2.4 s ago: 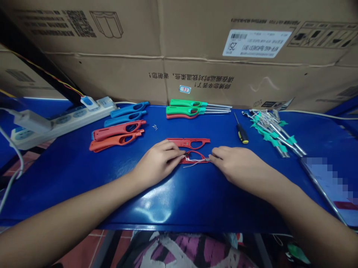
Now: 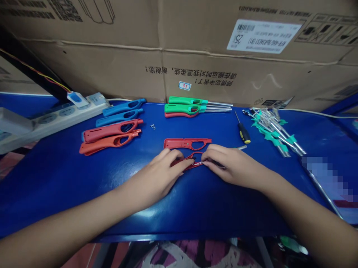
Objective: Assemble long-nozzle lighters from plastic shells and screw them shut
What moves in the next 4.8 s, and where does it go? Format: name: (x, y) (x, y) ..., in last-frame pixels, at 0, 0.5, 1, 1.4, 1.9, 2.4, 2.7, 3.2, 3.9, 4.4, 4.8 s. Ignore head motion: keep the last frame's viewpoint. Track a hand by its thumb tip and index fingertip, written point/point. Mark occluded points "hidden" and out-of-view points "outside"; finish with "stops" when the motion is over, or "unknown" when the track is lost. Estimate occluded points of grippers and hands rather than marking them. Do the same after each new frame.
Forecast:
small green plastic trigger: hidden hidden hidden hidden hidden hidden (262, 138) (260, 140) (200, 157) (195, 161) (195, 162)
right hand: (206, 163)/(203, 164) (206, 168)/(202, 165) (209, 164)/(204, 165) (209, 172)/(204, 166) (216, 150)/(212, 149) (265, 134)/(270, 135) (269, 138)/(265, 136) (270, 145)/(263, 141) (210, 159)/(205, 160) (204, 163)/(200, 166) (205, 165)/(200, 166)

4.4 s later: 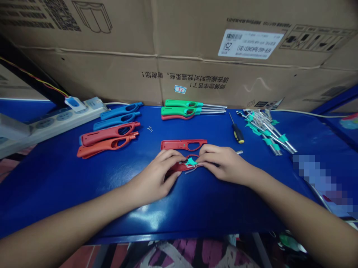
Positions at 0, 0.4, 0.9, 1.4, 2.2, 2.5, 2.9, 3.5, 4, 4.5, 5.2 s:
left hand: (179, 171)/(189, 161) (179, 172)/(188, 163) (180, 172)/(189, 163) (184, 173)/(187, 161) (182, 165)/(185, 159) (180, 172)/(188, 158) (180, 170)/(188, 161) (180, 169)/(189, 164) (179, 169)/(191, 165) (179, 172)/(189, 166) (176, 168)/(181, 166)
right hand: (200, 163)/(196, 166) (201, 165)/(196, 166) (200, 168)/(198, 168) (197, 169)/(192, 163) (205, 165)/(198, 157) (212, 164)/(210, 162) (210, 161)/(216, 166) (204, 166)/(200, 163) (204, 166)/(200, 166) (237, 130)/(232, 122) (249, 127)/(252, 125)

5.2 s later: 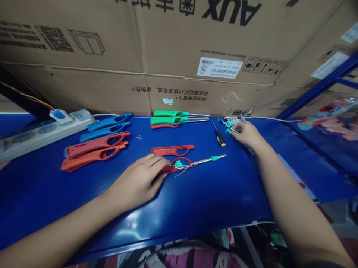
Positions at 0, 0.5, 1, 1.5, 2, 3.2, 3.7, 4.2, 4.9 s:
clear lighter gas tank: hidden hidden hidden hidden (249, 117) (175, 170) (166, 160) (169, 163) (173, 168)
left hand: (166, 173)/(171, 171) (167, 173)/(172, 170) (168, 173)/(174, 169) (168, 174)/(174, 171) (169, 175)/(176, 168) (173, 173)/(179, 175) (165, 158)/(169, 167) (171, 164)/(175, 160) (173, 169)/(177, 170)
right hand: (230, 133)/(232, 130) (239, 131)/(239, 130) (243, 128)/(241, 125) (235, 131)/(238, 131) (244, 117)/(244, 117) (182, 171)/(176, 171) (187, 174)/(185, 175) (185, 167)/(185, 167) (183, 168)/(177, 170)

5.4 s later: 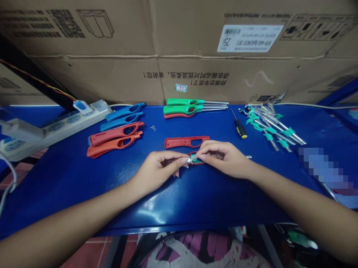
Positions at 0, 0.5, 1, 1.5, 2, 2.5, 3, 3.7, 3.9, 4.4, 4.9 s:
clear lighter gas tank: (187, 160) (188, 161) (188, 161) (189, 162) (189, 159) (189, 159) (189, 159) (188, 159) (189, 159) (180, 162) (175, 164)
left hand: (188, 161)/(191, 161) (188, 162)/(191, 161) (188, 162)/(192, 161) (189, 161)/(192, 161) (189, 163)/(191, 159) (190, 161)/(193, 162) (190, 160)/(193, 164) (189, 160)/(191, 167) (191, 161)/(192, 168) (182, 164)/(184, 161) (182, 168)/(182, 163)

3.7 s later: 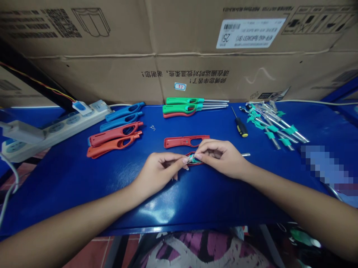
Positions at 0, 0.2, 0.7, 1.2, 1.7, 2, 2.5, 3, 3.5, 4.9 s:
clear lighter gas tank: (188, 159) (188, 159) (180, 161) (175, 164) (175, 165) (176, 165) (179, 164) (177, 164) (179, 165) (183, 161)
left hand: (189, 160)/(191, 167) (190, 161)/(192, 167) (182, 163)/(183, 161) (181, 167)/(182, 163) (179, 167)/(182, 164) (179, 167)/(184, 163) (182, 166)/(186, 163) (180, 166)/(182, 162) (183, 169)/(189, 164) (181, 170)/(200, 166)
right hand: (195, 157)/(196, 159) (195, 157)/(196, 160) (199, 152)/(194, 153) (201, 153)/(193, 153) (198, 172)/(184, 162) (197, 173)/(185, 162) (197, 176)/(187, 163) (200, 166)/(192, 159) (207, 164)/(204, 164) (205, 162)/(203, 165)

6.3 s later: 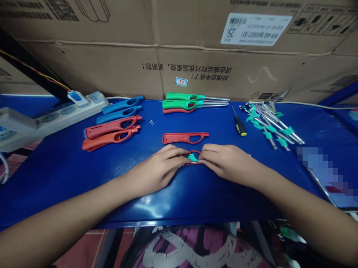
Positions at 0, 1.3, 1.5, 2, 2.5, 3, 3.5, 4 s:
red lighter cover shell half: (185, 138) (190, 145) (188, 149) (187, 156) (187, 157) (187, 157) (187, 158) (188, 153)
left hand: (182, 167)/(197, 163) (175, 153)/(186, 141) (177, 158)/(187, 145) (177, 167)/(183, 156) (178, 166)/(180, 157) (178, 168)/(180, 157) (178, 167)/(179, 157) (179, 162)/(181, 154)
right hand: (202, 161)/(201, 163) (206, 141)/(204, 139) (203, 152)/(197, 141) (200, 163)/(194, 151) (200, 162)/(194, 151) (199, 163)/(195, 152) (199, 164)/(194, 152) (202, 159)/(202, 153)

